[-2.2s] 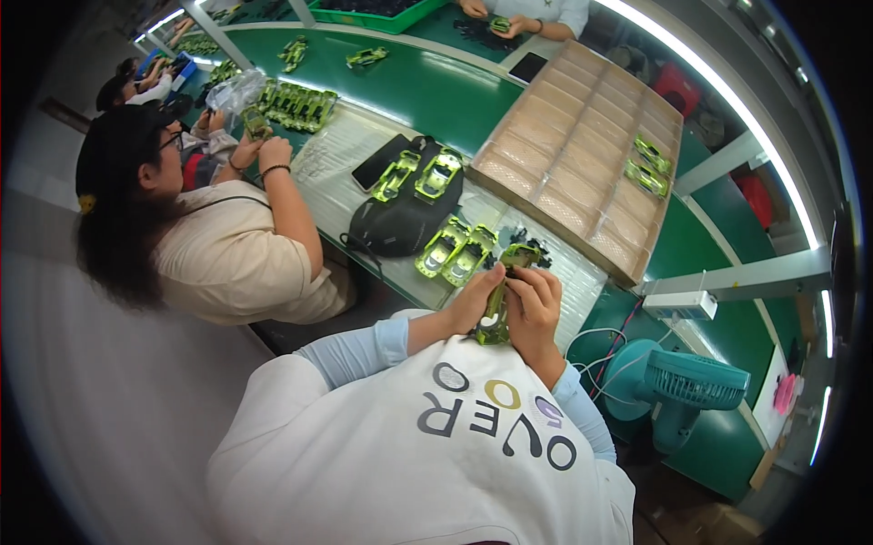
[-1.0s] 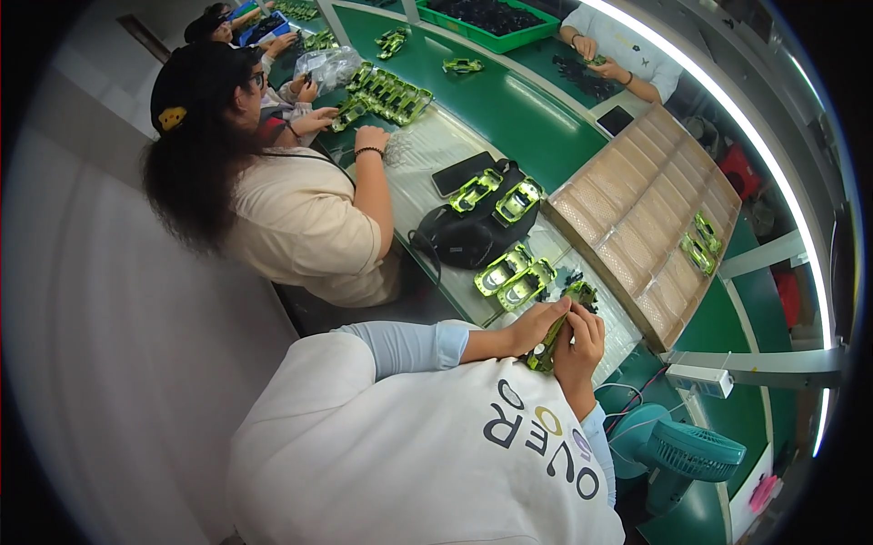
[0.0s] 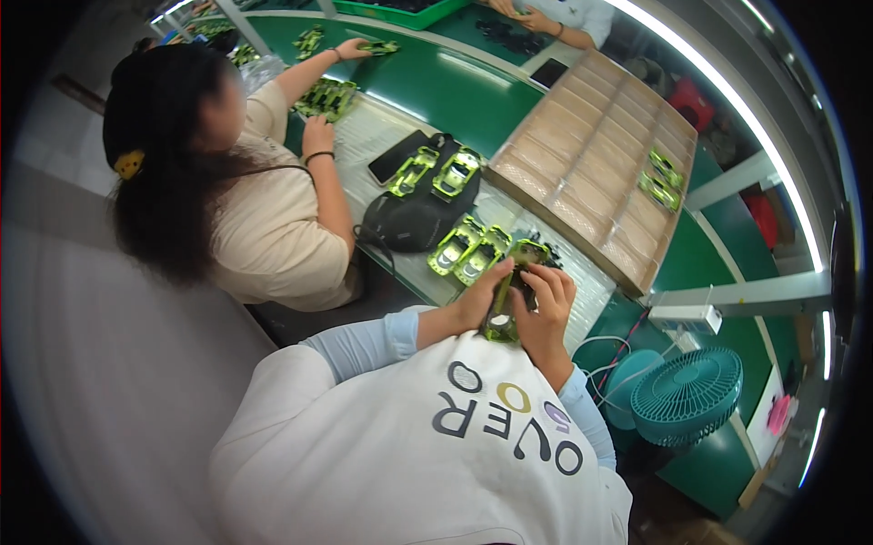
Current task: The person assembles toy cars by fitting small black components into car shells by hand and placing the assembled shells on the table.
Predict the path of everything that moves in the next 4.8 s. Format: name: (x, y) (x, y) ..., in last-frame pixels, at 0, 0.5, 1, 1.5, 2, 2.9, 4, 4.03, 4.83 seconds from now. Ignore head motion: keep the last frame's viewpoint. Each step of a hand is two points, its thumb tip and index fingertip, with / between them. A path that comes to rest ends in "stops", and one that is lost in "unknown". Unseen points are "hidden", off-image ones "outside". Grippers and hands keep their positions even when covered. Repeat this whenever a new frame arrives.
green toy car shell: (513, 290) (511, 294) (509, 298) (515, 301) (518, 301) (522, 304) (533, 273) stops
small black plastic insert: (521, 274) (517, 276) (517, 278) (522, 285) (524, 286) hidden (537, 268) stops
left hand: (507, 258)/(531, 268) (504, 262)/(530, 270) (505, 268)/(527, 276) (513, 270)/(537, 287) (516, 278)/(518, 273) (521, 282)/(514, 281) (517, 314)/(513, 255) stops
right hand: (519, 291)/(527, 275) (521, 294)/(527, 282) (520, 298)/(522, 287) (535, 281)/(528, 270) (534, 281)/(531, 269) (537, 283)/(529, 275) (554, 267)/(543, 261) (553, 267)/(542, 261) (562, 255)/(559, 251)

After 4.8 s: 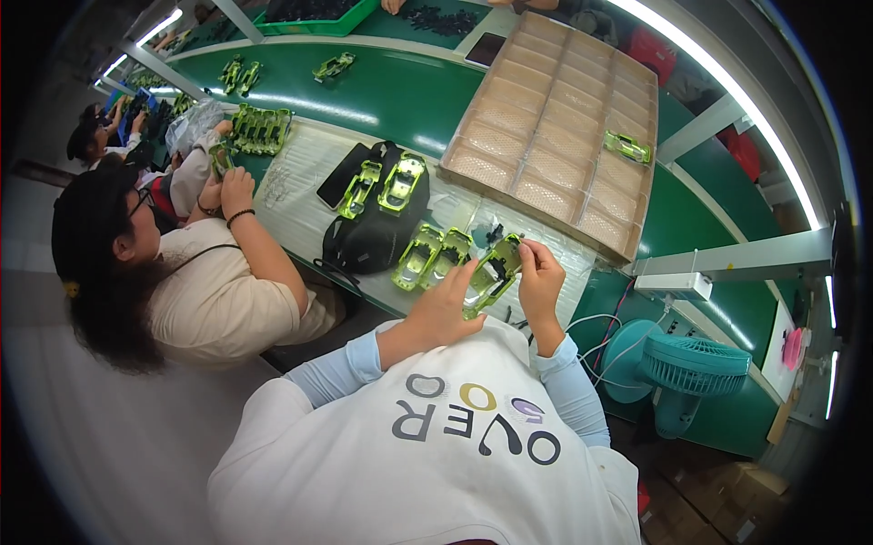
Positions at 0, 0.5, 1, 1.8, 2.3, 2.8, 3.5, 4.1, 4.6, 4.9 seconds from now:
green toy car shell: (494, 275) (425, 213) (345, 182) (316, 162) stops
green toy car shell: (628, 147) (628, 147) (628, 147) (628, 147) (625, 154) (627, 134) (448, 279) (475, 281) (464, 283) (471, 290)
thin black plastic strip: hidden hidden hidden hidden hidden hidden (499, 308) (508, 273) (496, 282) (502, 284)
left hand: (481, 317)/(473, 260) (429, 252)/(400, 209) (354, 204)/(332, 184) (320, 180)/(300, 168) (313, 209)/(305, 199) (405, 193)/(404, 183) (432, 257)/(456, 271) (459, 254)/(497, 269) (451, 256)/(488, 274) (462, 264)/(494, 280)
right hand: (523, 248)/(520, 243) (526, 275)/(526, 266) (533, 291)/(530, 286) (563, 240)/(561, 235) (617, 159)/(618, 155) (623, 136)/(623, 133) (506, 311)/(501, 304) (511, 277)/(511, 272) (505, 291)/(505, 283) (512, 289)/(513, 285)

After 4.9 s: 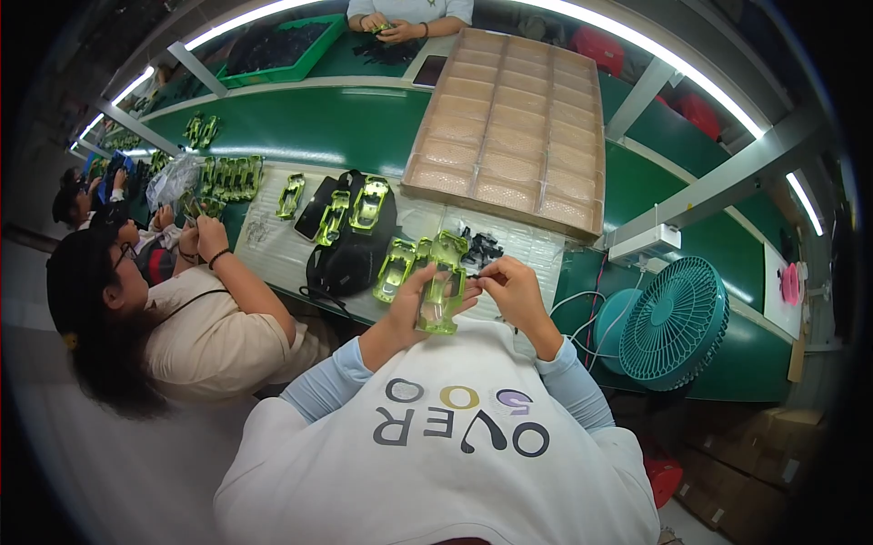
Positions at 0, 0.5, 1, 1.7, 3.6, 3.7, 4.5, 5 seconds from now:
green toy car shell: (443, 282) (456, 295) (456, 302) (452, 313) (426, 275) (426, 276) (443, 283) (446, 282)
thin black plastic strip: (475, 277) (472, 247) (474, 255) hidden hidden hidden hidden hidden
small black plastic insert: hidden hidden hidden hidden (468, 267) (468, 267) (449, 271) (452, 267)
left hand: (432, 262)/(466, 274) (446, 272)/(482, 285) (446, 278)/(479, 294) (464, 288)/(473, 315) (415, 255)/(454, 261) (414, 255)/(454, 261) (429, 257)/(466, 264) (433, 258)/(465, 265)
right hand: (485, 280)/(486, 276) (478, 256)/(483, 253) (479, 262)/(481, 257) (487, 265)/(483, 251) (476, 273)/(476, 265) (474, 275)/(475, 266) (453, 289)/(451, 284) (458, 280)/(458, 275)

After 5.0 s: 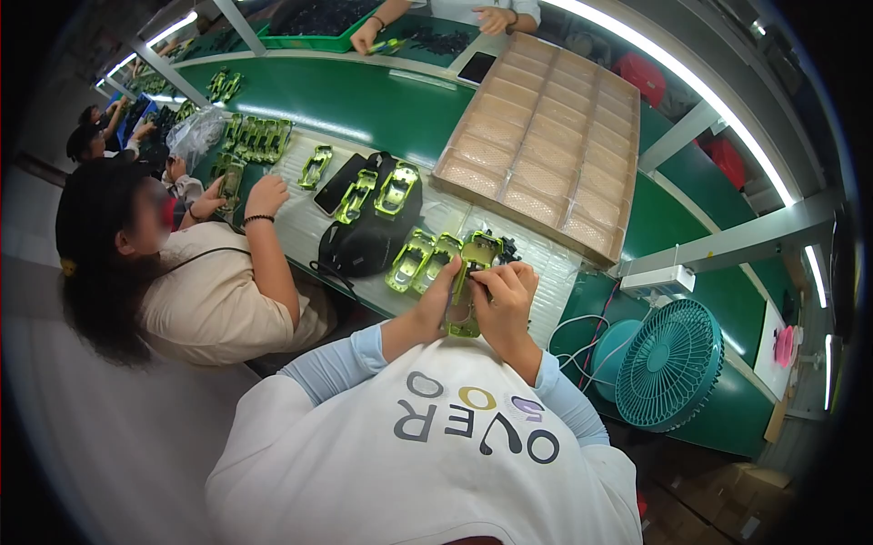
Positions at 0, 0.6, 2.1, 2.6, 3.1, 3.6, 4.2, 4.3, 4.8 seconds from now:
green toy car shell: (469, 285) (471, 287) (465, 287) (481, 282) (473, 267) (397, 190) (321, 165) (326, 163) (326, 160)
left hand: (456, 257)/(487, 270) (455, 259)/(487, 269) (447, 257)/(491, 278) (449, 258)/(483, 276) (461, 296)/(448, 258) (401, 219)/(375, 198) (333, 181)/(312, 179) (335, 181)/(314, 177) (321, 176)/(299, 168)
right hand: (478, 284)/(479, 279) (477, 284)/(479, 276) (498, 276)/(511, 254) (515, 253)/(510, 242) (510, 256)/(505, 251) (510, 294)/(505, 296) (525, 298)/(520, 298) (527, 300)/(522, 300) (522, 305)/(518, 305)

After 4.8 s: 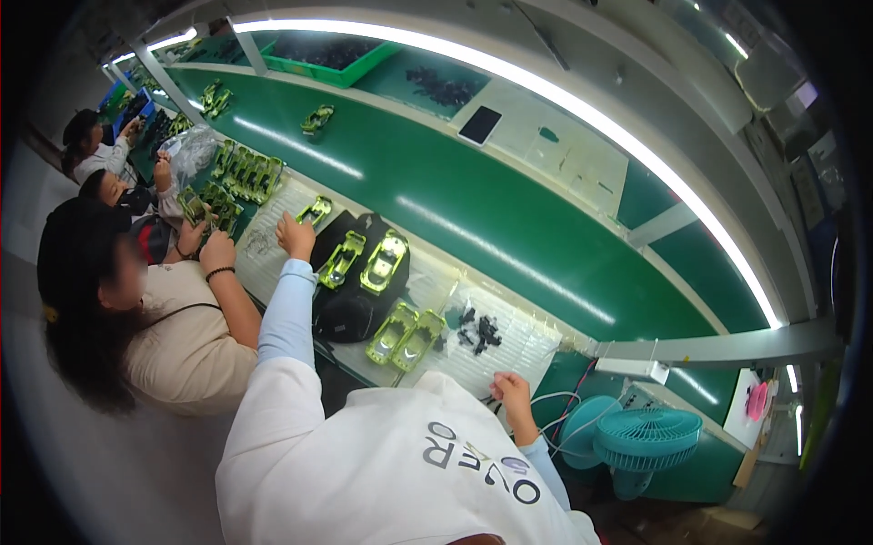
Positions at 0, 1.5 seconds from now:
pile of small black parts: (479, 331) (469, 385)
left hand: (307, 226)/(286, 215) (447, 381)/(466, 355)

